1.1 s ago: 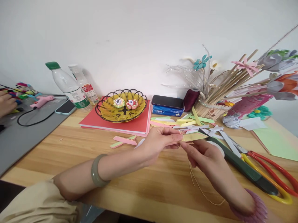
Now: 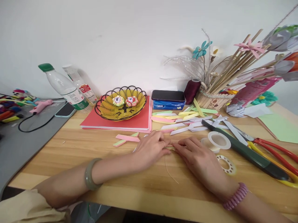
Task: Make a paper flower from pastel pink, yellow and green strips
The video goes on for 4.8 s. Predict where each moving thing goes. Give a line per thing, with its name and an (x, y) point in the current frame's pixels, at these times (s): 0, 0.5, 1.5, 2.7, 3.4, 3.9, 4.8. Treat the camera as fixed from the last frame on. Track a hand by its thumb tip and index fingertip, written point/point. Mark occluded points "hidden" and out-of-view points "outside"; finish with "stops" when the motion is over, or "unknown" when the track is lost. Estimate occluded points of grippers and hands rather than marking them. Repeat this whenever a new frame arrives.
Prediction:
bundle of folded pastel paper strips: (171, 147) (170, 148) (169, 150) (166, 149) (163, 141) (160, 146) (166, 144)
thin beige string: (167, 168) (166, 170) (166, 172) (164, 171) (167, 163) (163, 163) (163, 157)
left hand: (170, 151)/(170, 144) (166, 147)/(164, 149) (166, 150)/(169, 150) (167, 150)/(171, 147) (164, 142)/(163, 142) (163, 148)/(165, 147) (167, 146)/(161, 137)
right hand: (180, 151)/(172, 146) (181, 154)/(173, 147) (177, 155)/(169, 149) (178, 149)/(175, 149) (180, 150)/(175, 149) (167, 142)/(167, 147) (168, 143)/(166, 145)

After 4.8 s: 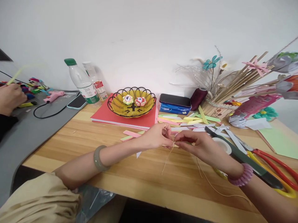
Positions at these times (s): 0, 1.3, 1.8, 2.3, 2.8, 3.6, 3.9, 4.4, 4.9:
bundle of folded pastel paper strips: (173, 143) (179, 135) (184, 148) (172, 139) (182, 135) (181, 141) (187, 144) (185, 149) (178, 144)
thin beige string: (169, 155) (182, 152) (205, 176) (208, 181) (202, 171) (210, 179) (189, 149) hidden hidden
left hand: (174, 145)/(169, 137) (176, 137)/(176, 132) (179, 148)/(181, 145) (176, 138)/(176, 137) (181, 136)/(179, 136) (183, 140)/(176, 141) (183, 140)/(181, 138) (185, 139)/(186, 151) (180, 144)/(179, 148)
right hand: (176, 142)/(173, 144) (179, 147)/(179, 153) (184, 149)/(183, 155) (180, 138)/(181, 144) (183, 139)/(184, 141) (185, 146)/(186, 157) (190, 149)/(192, 157) (198, 155)/(186, 148) (191, 155)/(180, 147)

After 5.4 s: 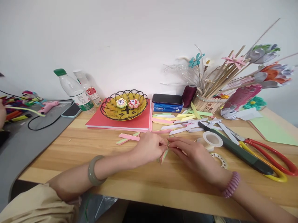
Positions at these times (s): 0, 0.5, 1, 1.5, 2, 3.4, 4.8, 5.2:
bundle of folded pastel paper strips: (165, 151) (167, 150) (166, 150) (166, 150) (167, 155) (162, 158) (161, 157) (162, 156)
thin beige string: hidden (167, 145) (167, 145) hidden hidden (168, 151) (164, 155) hidden
left hand: (162, 145)/(164, 156) (161, 143)/(164, 143) (165, 145)/(164, 149) (166, 144)/(166, 149) (169, 148)/(169, 152) (165, 155)/(167, 157) (163, 155)/(162, 155) (160, 148)/(161, 154)
right hand: (175, 149)/(168, 149) (173, 148)/(169, 150) (173, 148)/(169, 150) (172, 146)/(168, 151) (175, 151)/(169, 154) (170, 152)/(172, 160) (171, 155)/(167, 157) (169, 148)/(165, 150)

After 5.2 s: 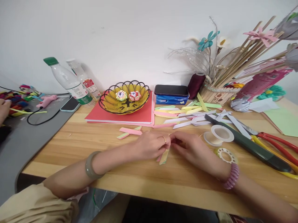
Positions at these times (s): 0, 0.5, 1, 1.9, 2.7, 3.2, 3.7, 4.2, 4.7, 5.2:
bundle of folded pastel paper strips: (166, 151) (169, 142) (164, 151) (167, 147) (171, 143) (170, 144) (170, 144) (170, 144) (172, 145) (174, 146)
left hand: (163, 143)/(164, 149) (168, 147)/(166, 152) (162, 141)/(161, 147) (163, 141)/(159, 144) (167, 147)/(167, 142) (161, 147)/(166, 143) (159, 146)/(161, 145) (162, 148)/(165, 144) (171, 151)/(171, 150) (174, 152)/(171, 149)
right hand: (173, 143)/(168, 145) (172, 143)/(170, 149) (176, 145)/(170, 147) (178, 150)/(174, 154) (180, 145)/(174, 137) (182, 146)/(174, 142) (180, 145)/(176, 139) (180, 142)/(177, 143) (181, 150)/(178, 147) (180, 152)/(175, 152)

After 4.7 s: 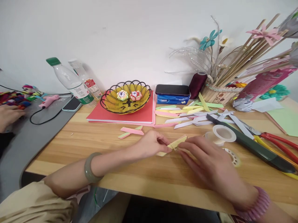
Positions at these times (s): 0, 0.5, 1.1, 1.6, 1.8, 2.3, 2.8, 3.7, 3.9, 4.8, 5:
thin beige string: (173, 147) (175, 148) (176, 149) (179, 147) (179, 145) (176, 147) (175, 147) (176, 147) (176, 147) (177, 151) (177, 151)
left hand: (172, 151)/(172, 150) (175, 152)/(172, 150) (176, 155)/(176, 148) (181, 154)/(172, 147) (176, 145)/(173, 145) (172, 147)/(173, 147) (170, 144)/(170, 150) (172, 145)/(175, 147) (171, 144)/(173, 148) (167, 142)/(169, 145) (169, 143)/(172, 146)
right hand: (183, 150)/(179, 147) (181, 152)/(176, 152) (180, 151)/(178, 153) (180, 146)/(180, 151) (181, 146)/(181, 150) (179, 147)/(180, 154) (180, 148)/(178, 153) (180, 148)/(179, 152) (180, 149)/(180, 152) (184, 154)/(177, 153) (184, 156)/(179, 157)

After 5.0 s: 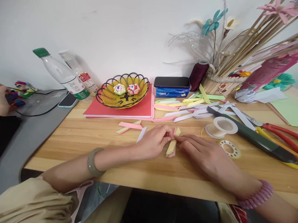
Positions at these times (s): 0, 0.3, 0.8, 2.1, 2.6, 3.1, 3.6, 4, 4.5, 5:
bundle of folded pastel paper strips: (173, 142) (175, 145) (173, 146) (177, 152) (179, 151) (178, 151) (177, 152) (177, 151) (174, 150) (174, 152)
left hand: (169, 137)/(172, 139) (171, 137)/(173, 141) (170, 142)/(171, 144) (175, 142)/(175, 145) (175, 143)/(178, 144) (179, 143)/(177, 145) (176, 147)/(174, 147) (175, 147)/(172, 147) (176, 147)/(172, 145) (170, 143)/(170, 147)
right hand: (184, 149)/(179, 150) (187, 149)/(178, 147) (187, 147)/(180, 150) (185, 144)/(183, 151) (186, 144)/(185, 147) (182, 139)/(182, 151) (181, 144)/(174, 145) (180, 144)/(178, 148) (183, 147)/(178, 150) (178, 146)/(172, 144)

